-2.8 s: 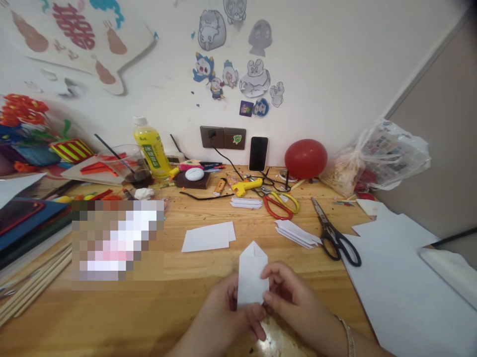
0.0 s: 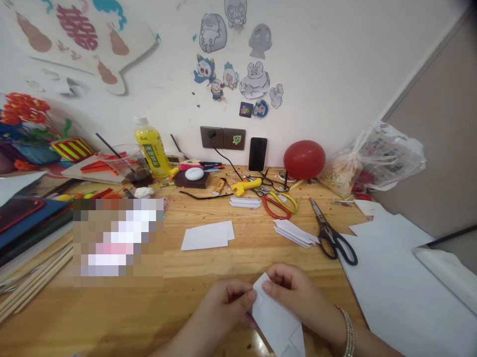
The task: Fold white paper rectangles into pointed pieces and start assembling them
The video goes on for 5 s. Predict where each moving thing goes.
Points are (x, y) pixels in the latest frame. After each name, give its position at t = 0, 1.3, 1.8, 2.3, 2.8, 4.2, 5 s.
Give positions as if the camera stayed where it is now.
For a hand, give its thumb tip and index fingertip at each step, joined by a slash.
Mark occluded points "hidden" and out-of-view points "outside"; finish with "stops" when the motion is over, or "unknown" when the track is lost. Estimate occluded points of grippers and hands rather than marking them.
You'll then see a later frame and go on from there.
folded white pointed paper piece: (277, 319) (271, 314) (271, 311) (271, 309) (273, 311) (254, 296) (256, 288)
left hand: (269, 292)/(263, 314) (260, 293)/(257, 312) (265, 288)/(256, 308) (264, 287)/(255, 311) (264, 294)/(256, 312) (228, 286)/(236, 291) (241, 315)/(243, 305)
right hand: (258, 285)/(268, 291) (265, 292)/(259, 294) (261, 300)/(255, 294) (263, 293)/(256, 293) (263, 296)/(255, 296) (269, 303)/(273, 303) (273, 302)/(273, 292)

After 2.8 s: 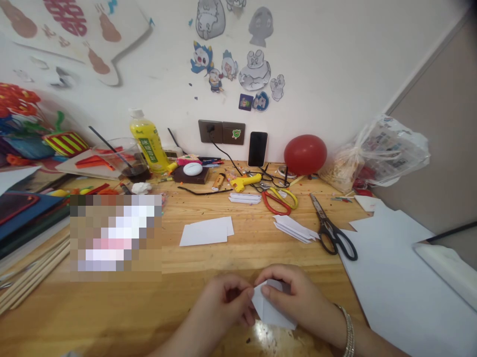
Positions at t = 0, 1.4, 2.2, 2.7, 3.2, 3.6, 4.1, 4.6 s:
folded white pointed paper piece: (272, 305) (253, 291) (256, 283) (255, 282) (254, 277) stops
left hand: (263, 289)/(255, 307) (227, 281)/(235, 286) (240, 310)/(242, 299) (240, 298)/(241, 301) (240, 285)/(242, 297) (237, 282)/(239, 289) (229, 288)/(231, 289) (238, 296)/(255, 284)
right hand: (262, 291)/(255, 291) (268, 298)/(272, 297) (272, 297)/(272, 287) (270, 284)/(273, 289) (274, 283)/(276, 287) (270, 280)/(275, 286) (269, 280)/(274, 281) (271, 277)/(273, 275)

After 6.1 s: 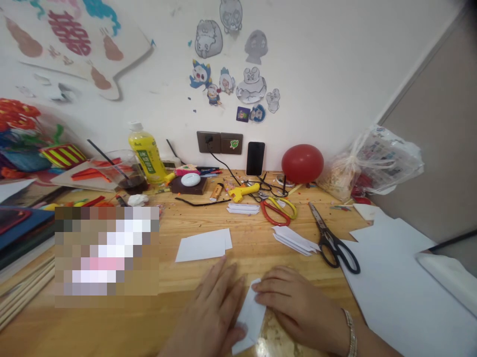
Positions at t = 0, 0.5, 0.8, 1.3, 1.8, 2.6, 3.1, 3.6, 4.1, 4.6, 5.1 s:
folded white pointed paper piece: (250, 316) (253, 290) (252, 291) (251, 289) (250, 288) (250, 283) stops
left hand: (233, 313)/(243, 282) (234, 299)/(245, 298) (233, 297)/(243, 282) (241, 294)/(246, 295) (244, 293)/(240, 308) (232, 285)/(233, 296) (230, 282)/(230, 291) (235, 291)/(243, 290) (231, 301)/(236, 293) (239, 297)/(245, 296) (238, 286)/(239, 297)
right hand: (273, 301)/(255, 307) (265, 295)/(267, 297) (265, 293)/(261, 292) (264, 289)/(262, 291) (267, 289)/(263, 298) (267, 285)/(270, 290) (269, 282)/(271, 289) (257, 292)/(251, 293) (280, 290)/(264, 292) (264, 290)/(260, 291) (265, 279)/(261, 288)

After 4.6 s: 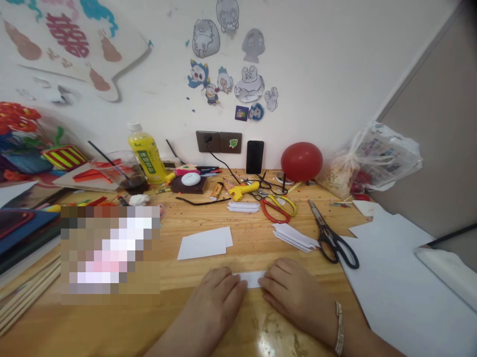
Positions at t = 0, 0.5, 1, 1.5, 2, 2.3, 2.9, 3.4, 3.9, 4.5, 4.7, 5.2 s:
folded white pointed paper piece: (252, 280) (253, 279) (252, 300) (254, 306) (255, 307) (257, 307) (259, 309) (249, 300) (249, 315) (259, 308) (257, 312) (258, 303)
left hand: (240, 293)/(246, 291) (239, 282)/(240, 293) (240, 295)/(245, 295) (247, 296)/(245, 318) (249, 302)/(244, 323) (248, 300)/(240, 327) (247, 301)/(245, 323) (252, 307)/(256, 302) (256, 302)/(255, 315) (259, 326)/(254, 337) (258, 321)/(254, 334) (263, 314)/(253, 324)
right hand: (264, 286)/(260, 287) (265, 275)/(261, 284) (263, 299)/(264, 307) (271, 313)/(265, 312) (263, 299)/(266, 311) (260, 295)/(268, 316) (271, 296)/(256, 299) (270, 293)/(252, 295) (268, 301)/(251, 310) (263, 305)/(257, 309) (267, 302)/(255, 311) (263, 305)/(257, 298)

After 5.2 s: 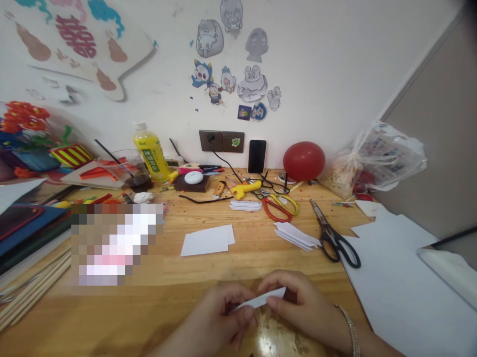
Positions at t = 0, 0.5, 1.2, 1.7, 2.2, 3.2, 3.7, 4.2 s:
folded white pointed paper piece: (260, 299) (259, 289) (252, 306) (259, 290) (261, 291) (259, 283) (258, 277) (257, 275)
left hand: (264, 309)/(255, 320) (258, 293)/(242, 302) (247, 305)/(247, 317) (244, 294)/(239, 316) (242, 292)/(235, 318) (240, 283)/(234, 315) (242, 279)/(231, 296) (233, 274)/(229, 296)
right hand: (265, 301)/(259, 295) (266, 294)/(265, 297) (261, 302)/(257, 319) (271, 289)/(273, 301) (276, 285)/(280, 300) (276, 270)/(291, 291) (276, 269)/(283, 275) (278, 265)/(284, 274)

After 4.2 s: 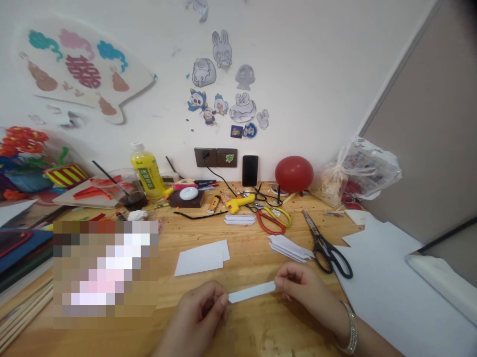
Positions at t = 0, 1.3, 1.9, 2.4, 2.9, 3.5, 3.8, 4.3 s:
folded white pointed paper piece: (252, 292) (288, 258) stops
white paper rectangle: (200, 259) (206, 270) (234, 304) (250, 312) (254, 318) (251, 298) stops
left hand: (229, 292)/(225, 316) (207, 277)/(207, 268) (228, 283)/(227, 299) (259, 334)/(265, 303) (250, 328)/(253, 326) (237, 301)/(237, 305) stops
right hand: (273, 280)/(280, 290) (309, 246)/(307, 242) (261, 316)/(254, 307) (256, 315)/(257, 325) (266, 293)/(271, 300) (273, 283)/(280, 294) stops

